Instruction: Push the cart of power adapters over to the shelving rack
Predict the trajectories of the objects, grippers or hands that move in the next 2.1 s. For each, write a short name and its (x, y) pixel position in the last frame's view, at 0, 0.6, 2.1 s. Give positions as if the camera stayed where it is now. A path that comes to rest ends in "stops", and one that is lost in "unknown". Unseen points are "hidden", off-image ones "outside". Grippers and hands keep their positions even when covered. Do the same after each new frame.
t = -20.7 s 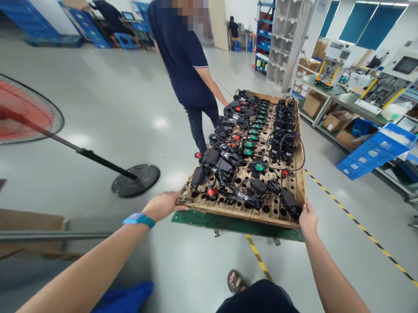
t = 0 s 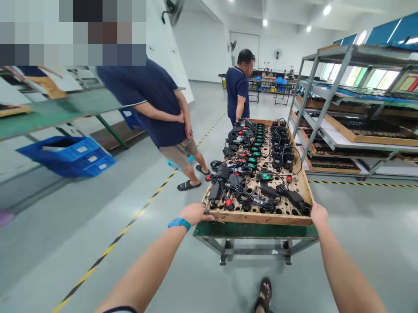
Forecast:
green-topped wheeled cart: (258, 213) (247, 211) (255, 213)

